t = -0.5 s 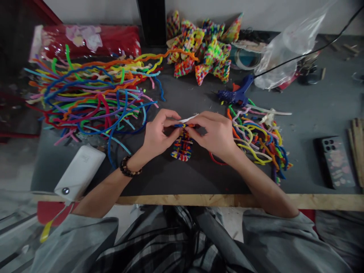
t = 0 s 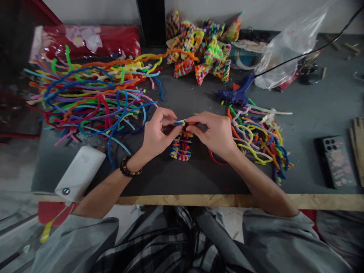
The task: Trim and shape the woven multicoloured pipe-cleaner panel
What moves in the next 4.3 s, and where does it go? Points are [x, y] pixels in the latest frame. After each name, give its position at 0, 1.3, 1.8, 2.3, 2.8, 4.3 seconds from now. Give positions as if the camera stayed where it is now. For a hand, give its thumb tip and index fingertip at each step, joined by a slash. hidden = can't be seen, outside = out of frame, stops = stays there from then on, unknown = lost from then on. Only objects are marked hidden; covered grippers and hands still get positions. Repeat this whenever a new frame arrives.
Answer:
woven multicoloured pipe-cleaner panel: [182, 143] [184, 144] [184, 145] [183, 146] [183, 152] [183, 143]
left hand: [183, 127]/[175, 119] [182, 128]/[182, 125] [183, 130]/[183, 127] [181, 131]/[183, 130] [180, 137]/[183, 138] [178, 129]/[181, 125]
right hand: [189, 125]/[186, 124] [191, 125]/[186, 124] [189, 126]/[183, 126] [189, 130]/[181, 132] [186, 139]/[176, 138] [183, 129]/[180, 122]

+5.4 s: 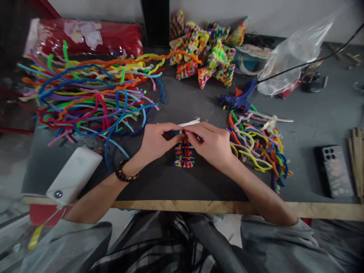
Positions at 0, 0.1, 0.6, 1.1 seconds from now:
left hand: [183, 135]/[184, 131] [182, 134]/[183, 131] [183, 137]/[177, 127] [183, 136]/[181, 128]

